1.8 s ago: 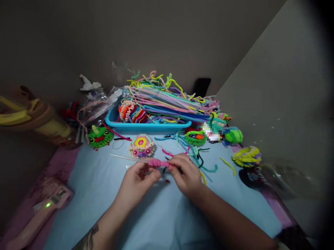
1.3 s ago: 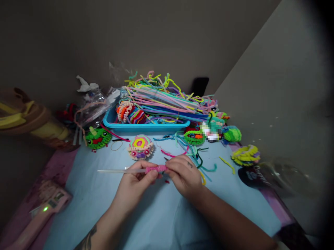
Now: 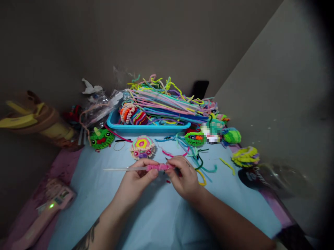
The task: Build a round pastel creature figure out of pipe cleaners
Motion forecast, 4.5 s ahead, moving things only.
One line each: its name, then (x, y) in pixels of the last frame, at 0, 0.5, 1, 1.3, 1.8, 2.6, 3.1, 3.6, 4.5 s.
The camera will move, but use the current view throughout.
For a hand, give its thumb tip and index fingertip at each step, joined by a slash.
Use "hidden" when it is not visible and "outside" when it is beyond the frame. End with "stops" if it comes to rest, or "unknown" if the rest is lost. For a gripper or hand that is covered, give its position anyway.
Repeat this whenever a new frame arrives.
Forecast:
coiled pink pipe cleaner: (159, 167) (157, 169) (152, 180) (159, 177) (163, 179) (158, 167) (162, 164) (165, 165) (162, 169)
thin translucent white stick: (136, 169) (135, 170) (145, 153) (174, 165) (176, 160) (180, 159) (183, 157) (186, 161) (185, 160)
left hand: (160, 170)/(157, 167) (161, 170)/(158, 167) (156, 166)/(158, 163) (166, 178)/(169, 177) (168, 176)/(169, 188) (156, 170)/(157, 167) (155, 169)/(156, 167) (157, 171)/(157, 168) (158, 172)/(160, 172)
right hand: (168, 169)/(167, 165) (168, 169)/(164, 168) (160, 192)/(161, 177) (171, 168)/(167, 167) (171, 166)/(169, 166) (171, 162)/(170, 157) (172, 161)/(171, 160) (169, 166)/(168, 163) (167, 169)/(166, 167)

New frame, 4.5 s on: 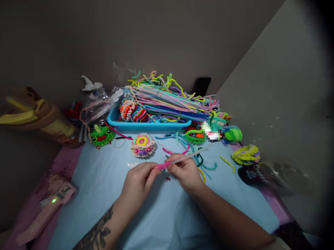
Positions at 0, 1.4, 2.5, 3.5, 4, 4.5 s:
coiled pink pipe cleaner: (162, 166) (152, 172) (165, 167) (163, 169) (158, 170) (163, 168)
thin translucent white stick: (185, 157) (184, 141) hidden hidden hidden hidden
left hand: (158, 169)/(160, 169) (153, 161)/(161, 164) (160, 170)/(161, 168) stops
right hand: (167, 166)/(166, 164) (197, 138)/(193, 138) (168, 167)/(168, 166) (163, 169)/(164, 169) (166, 170)/(162, 170) (162, 169)/(160, 167)

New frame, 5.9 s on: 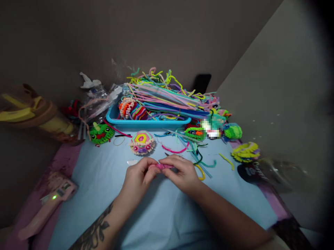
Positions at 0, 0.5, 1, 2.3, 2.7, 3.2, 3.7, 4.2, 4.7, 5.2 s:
left hand: (157, 167)/(157, 166) (158, 167)/(159, 165) (159, 170)/(162, 165) (156, 167)/(156, 165) (159, 168)/(161, 167) (162, 169)/(160, 170) (160, 170)/(160, 166) (159, 169)/(161, 169) (156, 167)/(157, 164) (159, 169)/(161, 172)
right hand: (163, 168)/(159, 166) (162, 166)/(162, 168) (163, 166)/(162, 167) (164, 167)/(162, 161) (162, 166)/(162, 167) (163, 168)/(161, 170) (162, 166)/(161, 165) (161, 169)/(163, 168) (163, 164)/(162, 158) (164, 168)/(160, 170)

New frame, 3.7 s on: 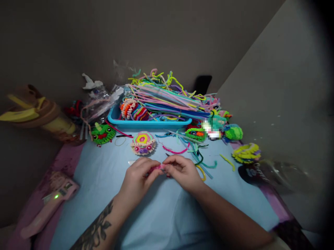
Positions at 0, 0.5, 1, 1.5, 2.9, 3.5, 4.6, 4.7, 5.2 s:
coiled pink pipe cleaner: (161, 167) (162, 168) (161, 164) (159, 168) (162, 166) (164, 166) (163, 167) (162, 165) (169, 162)
left hand: (161, 170)/(161, 167) (160, 170)/(162, 169) (157, 167)/(159, 164) (160, 169)/(162, 172) (159, 169)/(162, 167) (159, 167)/(159, 167) (160, 166)/(154, 165) (160, 167)/(156, 165) (139, 153)/(141, 151)
right hand: (163, 166)/(162, 165) (162, 169)/(164, 169) (164, 164)/(163, 159) (165, 168)/(161, 170) (161, 166)/(160, 166) (163, 166)/(161, 167) (163, 168)/(160, 169) (161, 168)/(159, 167) (164, 161)/(163, 161)

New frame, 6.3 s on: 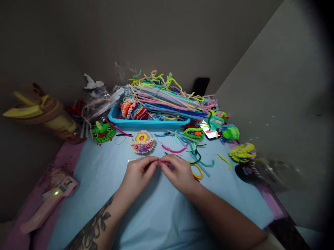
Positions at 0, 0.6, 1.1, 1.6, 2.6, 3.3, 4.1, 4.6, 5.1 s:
coiled pink pipe cleaner: (164, 162) (166, 164) (168, 162) (167, 156) (173, 156) (160, 160) stops
round pastel pipe cleaner creature: (143, 142) (143, 142) (143, 142) (143, 142) (152, 156) (148, 152) stops
left hand: (156, 164)/(160, 161) (156, 164)/(160, 166) (157, 165)/(159, 166) (130, 146)/(130, 141) (141, 154)/(144, 147) (136, 158)/(144, 142) stops
right hand: (162, 163)/(159, 164) (160, 164)/(159, 164) (161, 162)/(161, 162) (163, 155)/(163, 155) (169, 149)/(168, 149) (160, 156)/(162, 161) (159, 153)/(161, 158) (159, 158)/(154, 154) (157, 157)/(153, 155)

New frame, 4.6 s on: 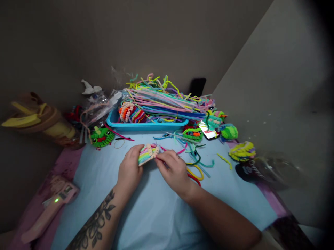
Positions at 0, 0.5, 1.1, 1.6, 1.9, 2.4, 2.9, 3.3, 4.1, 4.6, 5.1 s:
coiled pink pipe cleaner: (158, 159) (160, 160) (159, 160) (157, 157) (159, 158) (160, 158) (170, 156) (163, 160) (165, 159) (161, 158) (162, 158)
round pastel pipe cleaner creature: (148, 153) (148, 154) (148, 155) (148, 156) (150, 161) (151, 165) (154, 171) stops
left hand: (138, 164)/(144, 147) (138, 162)/(144, 147) (140, 163)/(145, 148) (139, 164)/(145, 148) (141, 166)/(149, 152) (142, 166)/(148, 151) (152, 163)/(155, 156) (151, 162)/(154, 155) stops
right hand: (159, 160)/(153, 157) (157, 160)/(152, 158) (156, 158)/(154, 155) (158, 159)/(155, 157) (158, 157)/(156, 155) (159, 158)/(157, 156) (163, 153)/(161, 154) (159, 158)/(157, 156) stops

